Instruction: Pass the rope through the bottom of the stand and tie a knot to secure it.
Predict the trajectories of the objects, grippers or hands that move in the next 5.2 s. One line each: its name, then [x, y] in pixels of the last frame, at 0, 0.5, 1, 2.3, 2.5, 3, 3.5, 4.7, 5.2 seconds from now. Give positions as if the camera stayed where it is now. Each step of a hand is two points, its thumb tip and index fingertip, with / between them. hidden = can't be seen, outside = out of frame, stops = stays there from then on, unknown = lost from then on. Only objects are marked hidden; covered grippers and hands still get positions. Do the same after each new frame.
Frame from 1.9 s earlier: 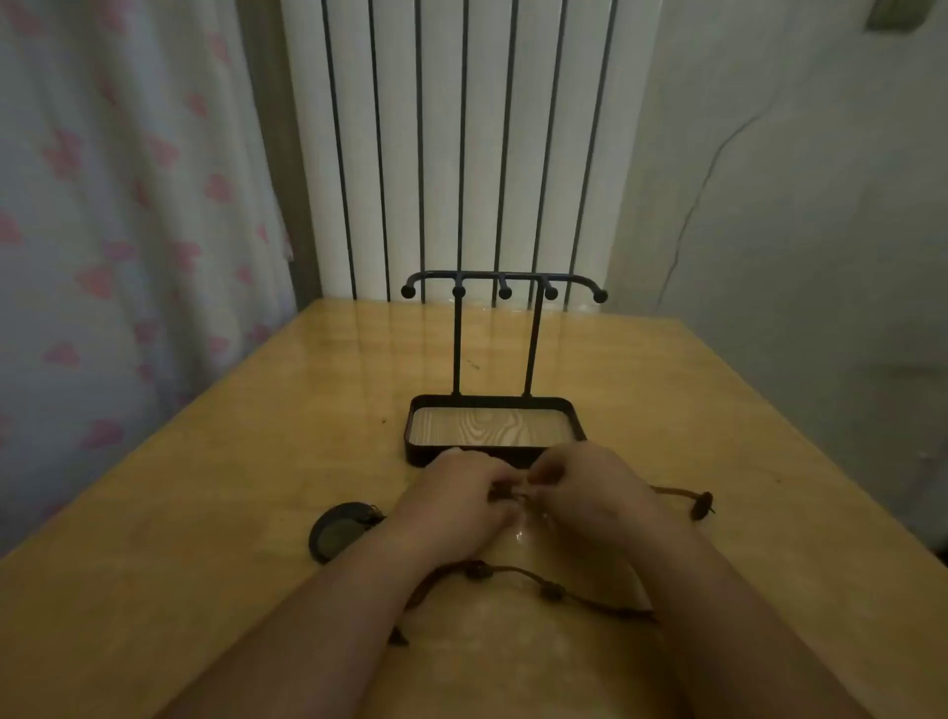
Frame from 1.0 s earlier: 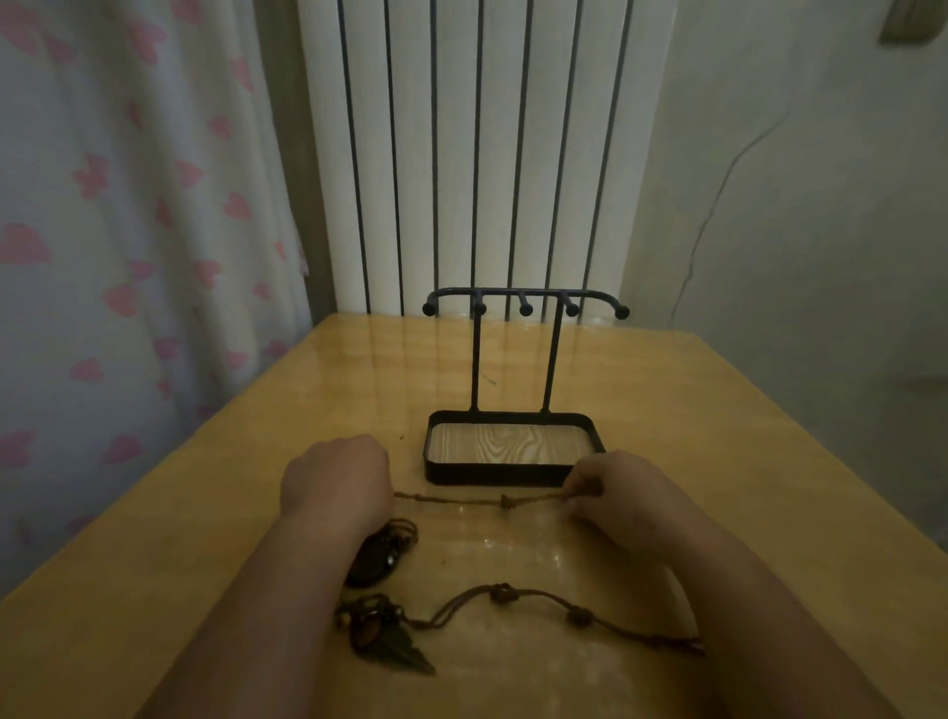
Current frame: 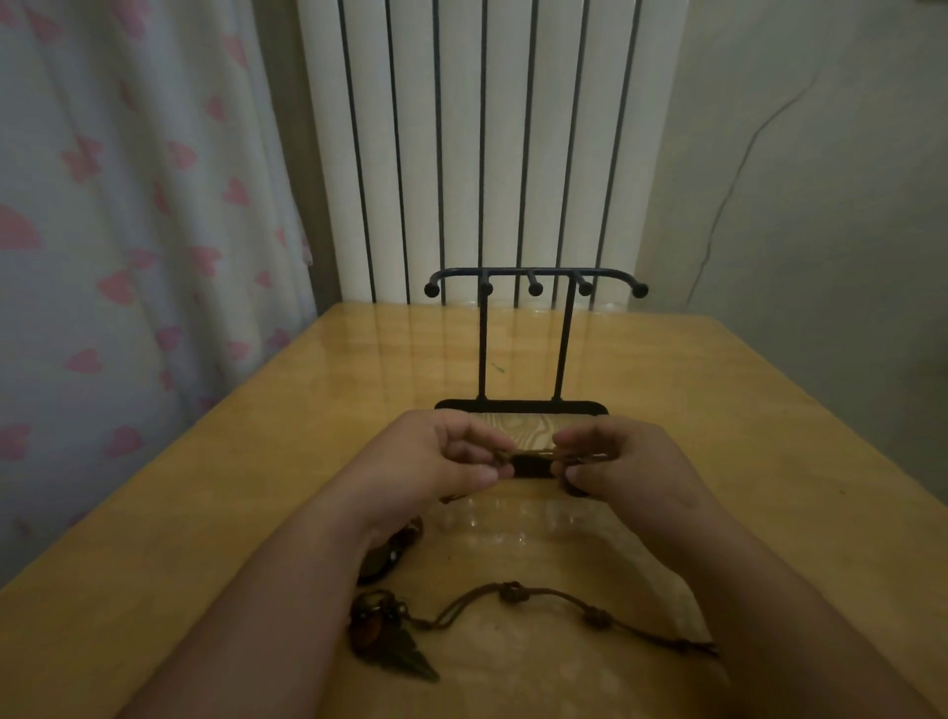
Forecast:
left hand: [490, 477]/[517, 447] [492, 480]/[514, 453] [508, 481]/[510, 444] [519, 463]/[537, 450] [518, 452]/[517, 447] [503, 448]/[528, 430] [508, 427]/[512, 414] [521, 452]/[529, 466] [529, 449]/[534, 458]
right hand: [570, 471]/[553, 440] [564, 458]/[554, 442] [516, 449]/[513, 459] [535, 452]/[538, 426] [537, 452]/[535, 434] [550, 451]/[529, 452] [539, 466]/[523, 467] [527, 461]/[512, 456] [531, 453]/[531, 457]

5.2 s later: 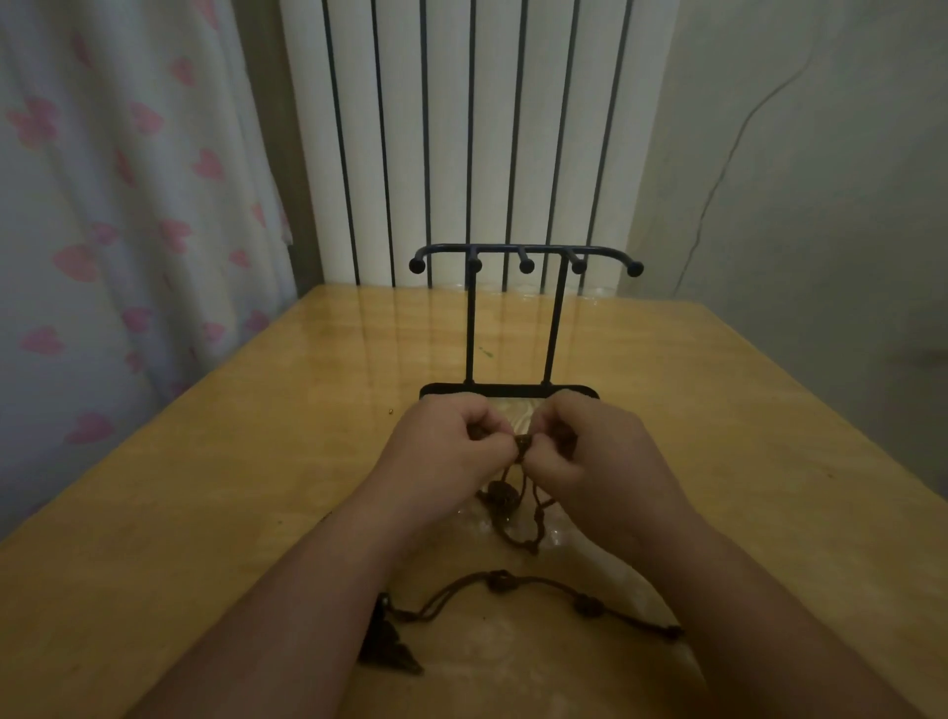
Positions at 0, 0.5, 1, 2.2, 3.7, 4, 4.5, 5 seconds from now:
brown cord necklace with round dark pendant: [523, 446] [517, 427] [519, 431] [521, 446] [530, 442] [539, 460] [517, 474] [513, 466]
left hand: [519, 434]/[524, 443] [504, 412]/[516, 424] [504, 421]/[525, 435] [514, 427]/[505, 424] [497, 437]/[525, 441] [491, 426]/[512, 424] [489, 418]/[497, 406] [511, 421]/[516, 407]
right hand: [521, 438]/[522, 442] [543, 404]/[525, 400] [544, 404]/[531, 422] [554, 410]/[543, 405] [577, 424]/[563, 399] [534, 421]/[532, 430] [571, 385]/[561, 390] [590, 376]/[579, 376]

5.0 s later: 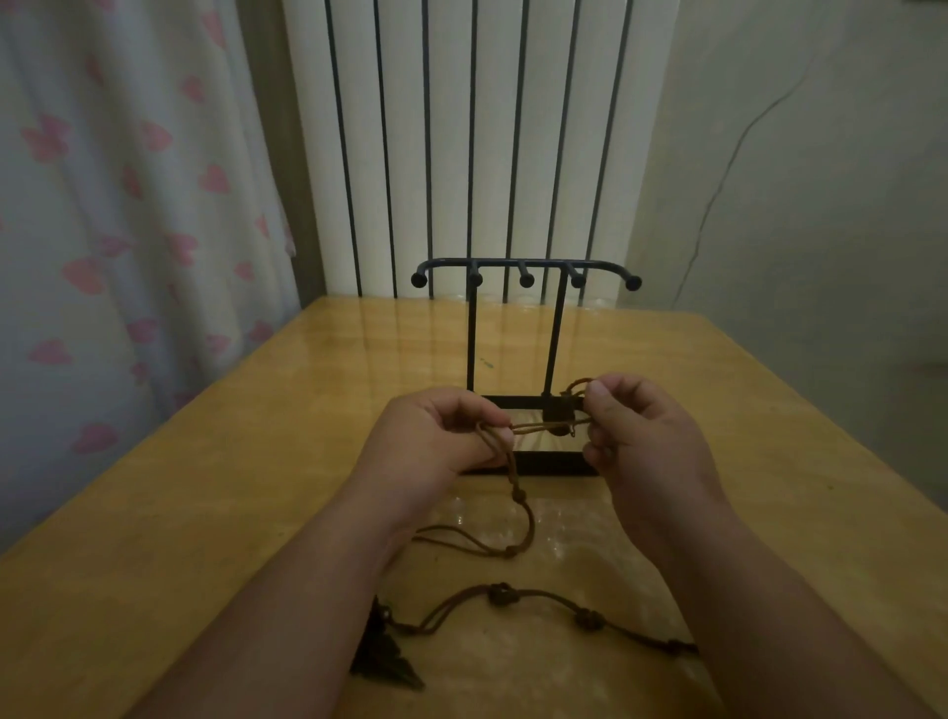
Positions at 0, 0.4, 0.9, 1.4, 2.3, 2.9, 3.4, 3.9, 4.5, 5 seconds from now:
brown cord necklace with round dark pendant: [514, 477] [506, 475] [496, 456] [520, 467] [528, 464] [536, 437] [528, 426] [524, 440] [523, 438] [531, 432]
left hand: [512, 433]/[516, 420] [498, 428]/[514, 416] [484, 413]/[499, 404] [477, 420]/[490, 409] [465, 432]/[469, 387] [525, 427]/[528, 404] [511, 419]/[523, 419] [515, 423]/[524, 417] [516, 425]/[522, 418] [524, 433]/[530, 433]
right hand: [589, 388]/[579, 388] [563, 404]/[562, 372] [486, 480]/[495, 456] [527, 474]/[520, 464] [534, 466]/[513, 465] [540, 432]/[521, 443] [534, 445]/[526, 440] [527, 452]/[516, 437] [524, 441]/[513, 437] [535, 433]/[530, 433]

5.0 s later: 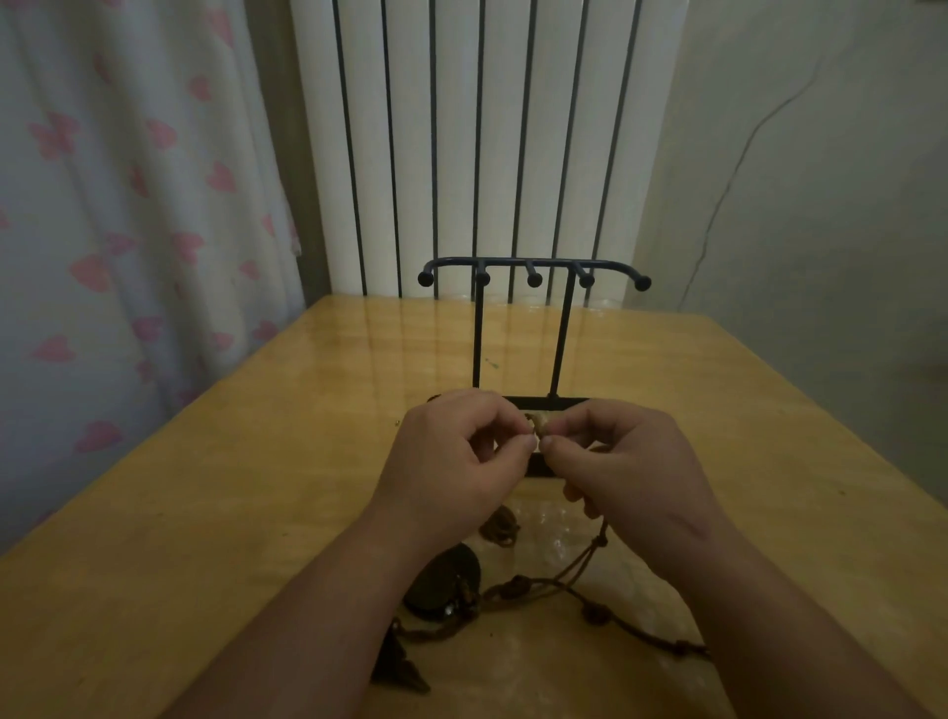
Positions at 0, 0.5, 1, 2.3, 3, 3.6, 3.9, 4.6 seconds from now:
brown cord necklace with round dark pendant: [538, 433] [534, 438] [530, 458] [531, 462] [536, 456] [532, 451] [532, 446] [527, 462]
left hand: [530, 434]/[537, 434] [531, 440]/[534, 433] [522, 456]/[532, 452] [521, 444]/[524, 451] [527, 440]/[530, 427] [522, 424]/[534, 431] [521, 420]/[535, 427] [521, 444]/[525, 450]
right hand: [542, 434]/[538, 434] [535, 442]/[532, 446] [529, 452]/[523, 465] [529, 451]/[527, 454] [534, 437]/[532, 438] [528, 445]/[529, 441] [528, 440]/[535, 437] [517, 456]/[527, 459]

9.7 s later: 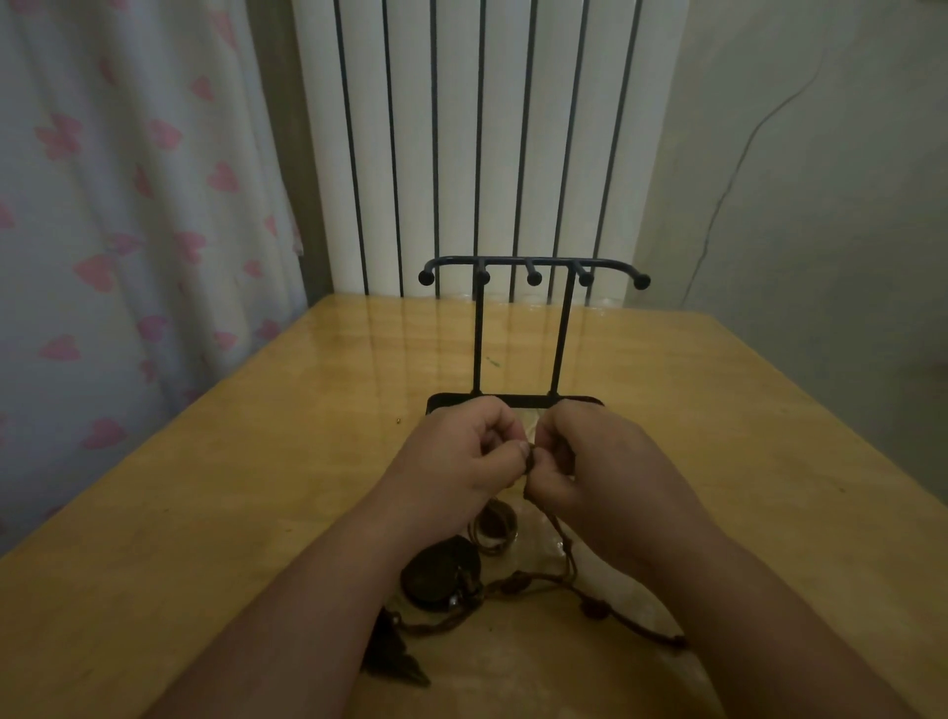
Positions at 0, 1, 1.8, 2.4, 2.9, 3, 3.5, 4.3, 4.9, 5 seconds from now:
brown cord necklace with round dark pendant: [530, 460] [526, 461] [526, 457] [527, 446] [530, 442] [529, 442] [526, 441] [525, 451] stops
left hand: [529, 443]/[531, 450] [524, 442]/[535, 458] [524, 433]/[531, 444] [516, 433]/[533, 447] [521, 419]/[536, 430] [519, 421]/[531, 429] [514, 431]/[524, 443] [513, 438]/[519, 436] [517, 432]/[528, 443] [516, 432]/[527, 442]

